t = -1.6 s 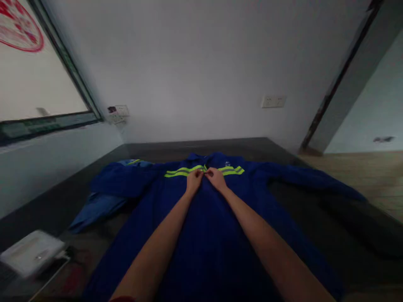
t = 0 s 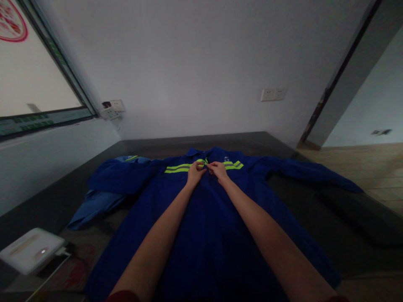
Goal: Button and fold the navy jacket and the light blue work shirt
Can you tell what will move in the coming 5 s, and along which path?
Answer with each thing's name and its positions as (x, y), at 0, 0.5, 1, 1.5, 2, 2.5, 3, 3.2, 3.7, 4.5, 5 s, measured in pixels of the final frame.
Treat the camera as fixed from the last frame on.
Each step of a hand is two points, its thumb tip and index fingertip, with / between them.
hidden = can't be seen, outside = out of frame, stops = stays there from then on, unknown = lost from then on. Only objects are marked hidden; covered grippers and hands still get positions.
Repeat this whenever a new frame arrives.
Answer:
navy jacket with neon stripes: (209, 211) (209, 212) (208, 211) (207, 210) (207, 198) stops
left hand: (206, 170)/(203, 165) (203, 168)/(202, 167) (202, 166)/(204, 167) (198, 177)/(200, 171) (197, 169)/(199, 165) (201, 182)/(205, 178) (204, 181)/(204, 179) (206, 181)/(205, 181) (205, 179)/(205, 179) stops
right hand: (206, 164)/(208, 167) (206, 165)/(207, 167) (208, 166)/(206, 167) (220, 175)/(219, 169) (220, 167)/(219, 162) (208, 183)/(209, 178) (210, 182)/(211, 175) (211, 181)/(212, 174) (214, 172)/(211, 171) (211, 175)/(208, 172) (209, 177)/(208, 175)

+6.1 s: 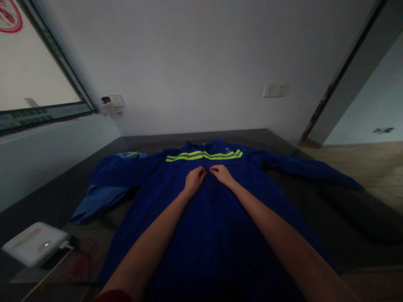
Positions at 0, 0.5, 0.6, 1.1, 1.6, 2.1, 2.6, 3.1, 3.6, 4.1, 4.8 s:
navy jacket with neon stripes: (209, 196) (208, 196) (209, 196) (209, 197) (208, 196) (208, 197) (208, 197) (208, 196) (209, 195) (210, 184) (210, 185)
left hand: (205, 174)/(206, 174) (205, 173)/(206, 174) (205, 173)/(206, 174) (204, 172)/(205, 171) (206, 174)/(206, 169) (206, 177)/(207, 170) (205, 175)/(206, 171) (204, 174)/(206, 168) (196, 184)/(198, 176) (197, 172)/(198, 166) (199, 182)/(204, 181)
right hand: (211, 171)/(207, 171) (209, 172)/(207, 172) (209, 173)/(207, 172) (207, 175)/(207, 174) (208, 172)/(209, 173) (208, 171)/(210, 172) (209, 171)/(208, 173) (210, 172)/(205, 172) (236, 179)/(236, 171) (232, 168)/(233, 163) (211, 191)/(213, 189)

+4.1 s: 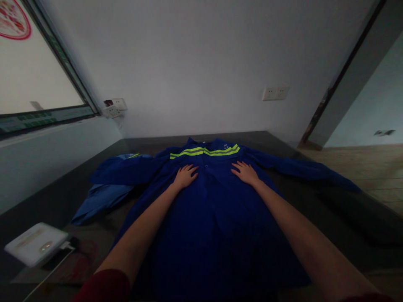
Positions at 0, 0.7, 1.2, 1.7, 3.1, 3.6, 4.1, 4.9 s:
left hand: (197, 174)/(199, 168) (199, 184)/(204, 183) (208, 190)/(208, 187) (208, 186)/(208, 188) (207, 188)/(209, 188) (205, 188)/(209, 188) (208, 185)/(208, 187) (209, 186)/(207, 189)
right hand: (232, 170)/(233, 165) (211, 192)/(213, 190) (217, 188)/(213, 186) (214, 184)/(213, 182) (213, 185)/(211, 185) (212, 186)/(210, 186) (211, 186)/(211, 188) (210, 183)/(213, 185)

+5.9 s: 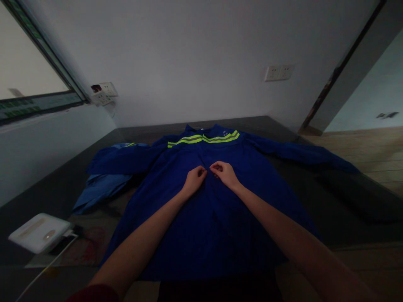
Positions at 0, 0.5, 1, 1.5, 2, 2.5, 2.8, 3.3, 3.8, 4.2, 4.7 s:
left hand: (206, 172)/(207, 175) (206, 172)/(208, 174) (206, 180)/(208, 182) (214, 204)/(216, 200) (213, 207)/(211, 205) (213, 206)/(211, 208) (212, 202)/(211, 204) (214, 205)/(213, 205) (213, 200)/(210, 202) stops
right hand: (211, 169)/(211, 170) (212, 169)/(212, 169) (209, 206)/(213, 199) (225, 208)/(221, 196) (223, 201)/(224, 200) (215, 201)/(219, 201) (219, 202)/(219, 198) (219, 198)/(214, 195) (218, 197)/(217, 198) (219, 199)/(212, 198) (218, 192)/(215, 196)

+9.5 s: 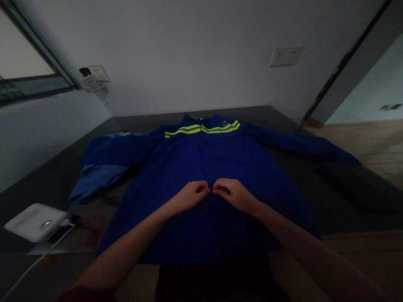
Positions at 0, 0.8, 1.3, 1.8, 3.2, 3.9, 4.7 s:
left hand: (209, 190)/(205, 198) (220, 216)/(212, 219) (212, 236)/(213, 228) (215, 240)/(216, 240) (213, 226)/(213, 236) (208, 228)/(214, 235) (214, 225)/(210, 239)
right hand: (212, 190)/(214, 195) (233, 206)/(240, 210) (231, 216)/(234, 217) (229, 219)/(228, 219) (226, 224)/(219, 223) (221, 223)/(221, 227) (219, 227)/(219, 235)

